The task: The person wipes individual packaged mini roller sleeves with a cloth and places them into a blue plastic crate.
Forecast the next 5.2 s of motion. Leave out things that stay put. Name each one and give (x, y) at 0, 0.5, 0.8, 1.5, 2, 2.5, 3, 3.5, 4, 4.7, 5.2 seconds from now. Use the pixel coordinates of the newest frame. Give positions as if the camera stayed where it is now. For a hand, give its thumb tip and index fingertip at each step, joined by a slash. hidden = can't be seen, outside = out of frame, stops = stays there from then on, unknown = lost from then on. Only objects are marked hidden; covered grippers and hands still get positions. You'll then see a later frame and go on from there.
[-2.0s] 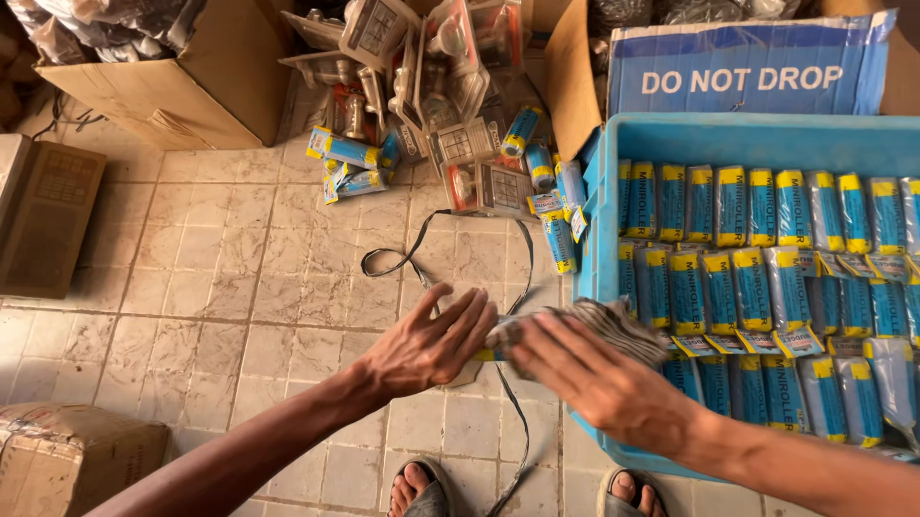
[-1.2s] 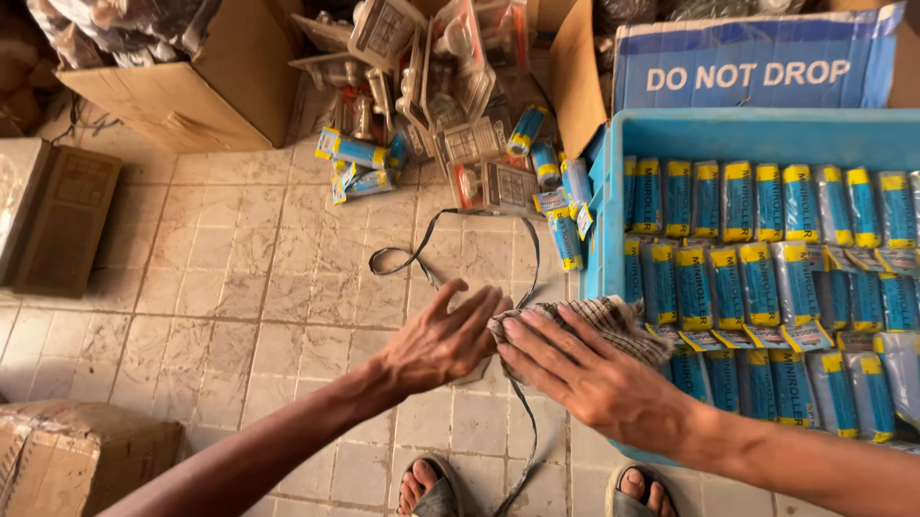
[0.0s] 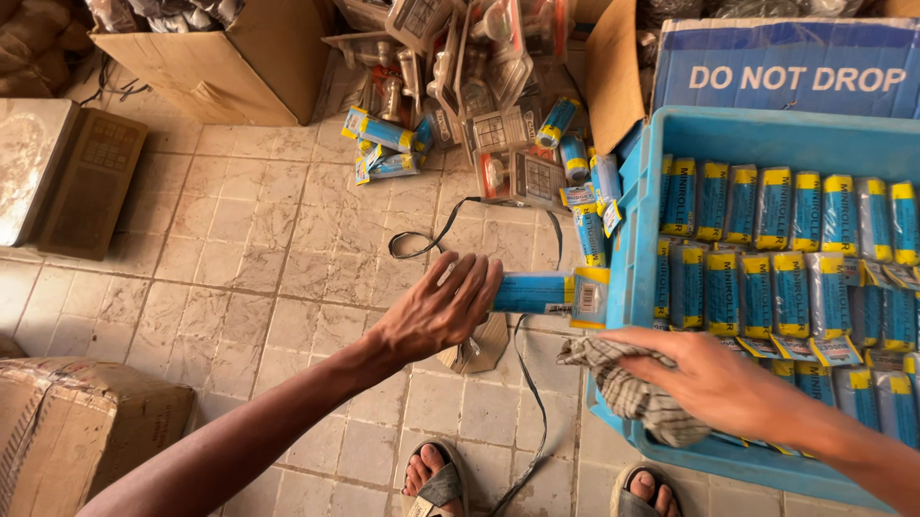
checked grey cloth: (640, 388) (628, 326) (616, 323) (684, 351) (614, 393) stops
blue and yellow packaged mini roller: (535, 293) (522, 324) (522, 313) (522, 286) (612, 341) (755, 320) (839, 314) (794, 315) (863, 312) stops
blue and yellow packaged mini roller: (381, 131) (381, 131) (381, 131) (381, 131) (381, 131) (381, 131) (381, 131) (381, 131) (381, 131) (381, 131) (393, 148)
left hand: (489, 288)/(497, 266) (499, 329)/(501, 305) (500, 339)/(512, 309) (484, 312)/(479, 269) (568, 349)/(587, 311) (732, 276)/(786, 262) (809, 306)/(897, 272) (792, 327)/(817, 277) (826, 313)/(840, 295) (393, 190)/(401, 169) (397, 168)/(402, 132)
right hand: (623, 364)/(594, 341) (643, 337)/(564, 317) (552, 375)/(503, 348) (712, 376)/(634, 338) (658, 397)/(615, 360) (733, 368)/(771, 304) (826, 357)/(852, 306) (796, 354)/(802, 303) (823, 382)/(800, 329) (432, 210)/(426, 182) (425, 180)/(421, 150)

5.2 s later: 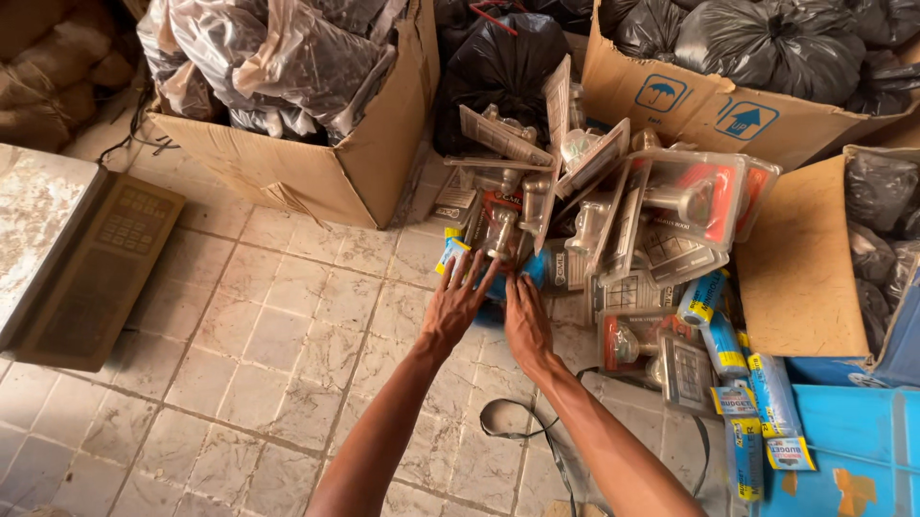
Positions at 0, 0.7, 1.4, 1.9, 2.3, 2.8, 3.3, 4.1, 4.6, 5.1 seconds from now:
blue and yellow packaged mini roller: (482, 273) (628, 483) outside outside hidden hidden hidden hidden outside outside
left hand: (479, 293)/(499, 261) (626, 472)/(612, 450) outside outside outside outside outside outside outside outside
right hand: (505, 305)/(509, 274) outside/(642, 466) outside outside outside outside outside outside outside outside

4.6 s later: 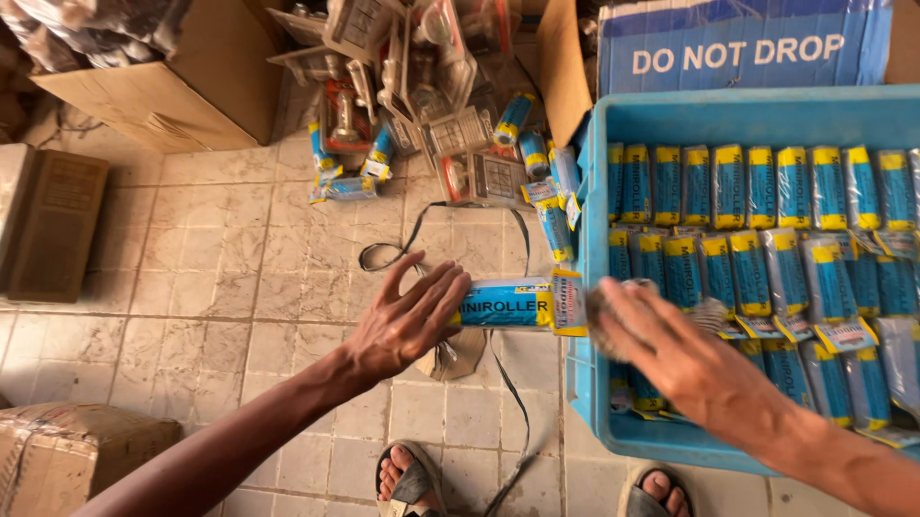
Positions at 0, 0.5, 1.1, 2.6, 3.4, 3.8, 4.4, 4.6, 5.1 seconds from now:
checked grey cloth: (647, 319) (589, 361) (602, 336) (630, 346) (652, 379) (611, 383) stops
blue and yellow packaged mini roller: (510, 304) (534, 312) (516, 305) (524, 330) (523, 313) (551, 315) (775, 306) (849, 286) (814, 284)
left hand: (466, 316)/(466, 280) (500, 330)/(508, 293) (487, 308)/(498, 276) (474, 336)/(486, 310) (482, 317)/(494, 294) (512, 336)/(520, 289) (773, 268)/(836, 244) (786, 277)/outside (794, 294)/(798, 237)
right hand: (667, 333)/(590, 316) (626, 347)/(566, 335) (637, 339)/(598, 289) (664, 339)/(600, 318) (572, 468)/(549, 391) (607, 363)/(561, 330) (747, 338)/(781, 276) (820, 337)/(858, 282) (772, 334)/(811, 273)

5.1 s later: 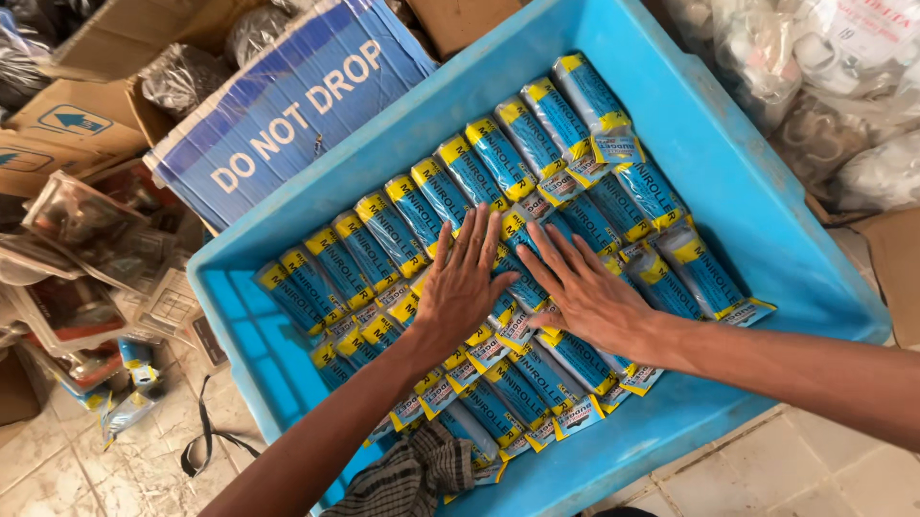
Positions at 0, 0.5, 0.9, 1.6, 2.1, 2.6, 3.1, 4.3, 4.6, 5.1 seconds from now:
checked grey cloth: (410, 477) (410, 477) (410, 477) (410, 477) (410, 477) (410, 477) (410, 477) (410, 477) (421, 458) (254, 509)
blue and yellow packaged mini roller: (535, 251) (525, 268) (468, 312) stops
blue and yellow packaged mini roller: (129, 412) (129, 412) (129, 412) (129, 412) (158, 396) (127, 450) outside (196, 509) outside outside
left hand: (521, 275)/(497, 215) (525, 262)/(507, 207) (506, 276)/(479, 223) outside/(188, 515) (189, 401)/(145, 384) (170, 429)/(149, 412) outside (161, 498)/(131, 488) outside/(100, 514) outside/(199, 509)
right hand: (526, 324)/(519, 250) (524, 323)/(521, 239) (528, 319)/(514, 243) (208, 510)/(171, 508) (209, 383)/(165, 375) (184, 438)/(149, 428) outside outside outside/(354, 510) outside

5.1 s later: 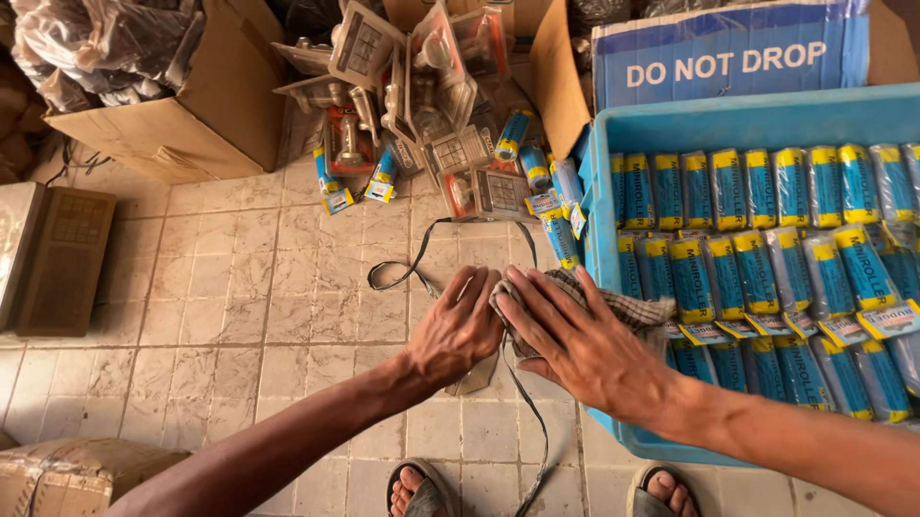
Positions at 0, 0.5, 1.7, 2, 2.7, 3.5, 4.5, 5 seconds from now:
checked grey cloth: (589, 309) (587, 307) (671, 303) (590, 342) (581, 311) (615, 308) (611, 338) (607, 344)
blue and yellow packaged mini roller: (501, 313) (514, 329) (533, 337) (516, 338) (509, 319) (524, 311) (530, 316) (541, 315)
left hand: (492, 304)/(501, 292) (469, 304)/(470, 286) (491, 311)/(494, 293) (475, 314)/(480, 294) (483, 304)/(491, 290) (478, 312)/(491, 282) (515, 338)/(526, 312) (502, 356)/(513, 340)
right hand: (515, 364)/(501, 297) (611, 320)/(574, 278) (595, 329)/(570, 283) (644, 369)/(562, 336) (622, 346)/(550, 308) (619, 355)/(578, 325) (564, 371)/(528, 324) (551, 382)/(514, 333)

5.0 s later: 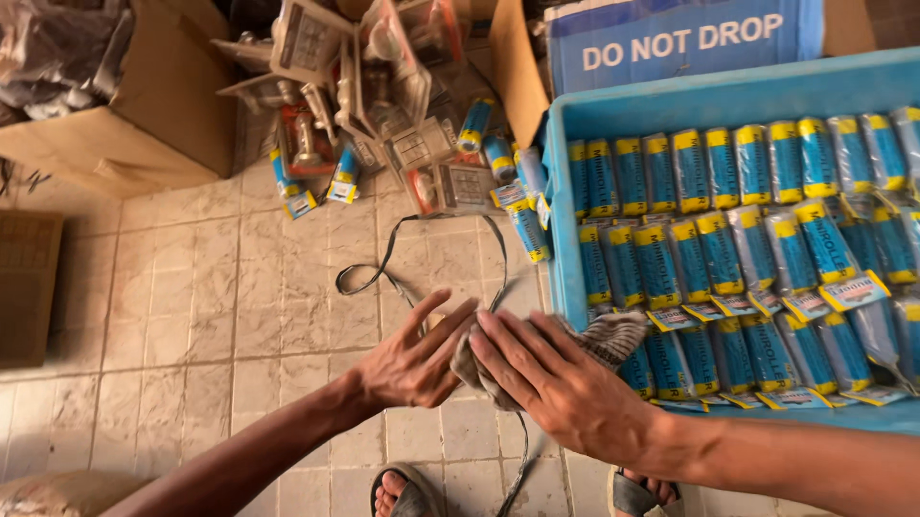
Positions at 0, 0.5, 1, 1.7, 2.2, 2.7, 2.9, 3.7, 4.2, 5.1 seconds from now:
checked grey cloth: (568, 345) (600, 335) (613, 336) (580, 234) stops
blue and yellow packaged mini roller: (497, 322) (503, 324) (501, 339) (450, 364) (650, 322) (860, 276) (855, 255) (790, 272) (809, 254) hidden
left hand: (466, 361)/(478, 344) (468, 340)/(488, 312) (468, 326)/(478, 312) (388, 361)/(411, 340) (618, 315)/(651, 295) (824, 246)/(898, 225) (823, 230)/(913, 202) (802, 279)/(813, 228) (795, 285)/(819, 235) (324, 277)/(327, 267)
right hand: (514, 387)/(474, 340) (549, 364)/(498, 332) (619, 365)/(539, 328) (526, 278)/(479, 240) (661, 348)/(640, 284) (829, 318)/(858, 263) (858, 291)/(879, 235) (757, 311)/(801, 244) (787, 291)/(835, 227) (390, 294)/(387, 285)

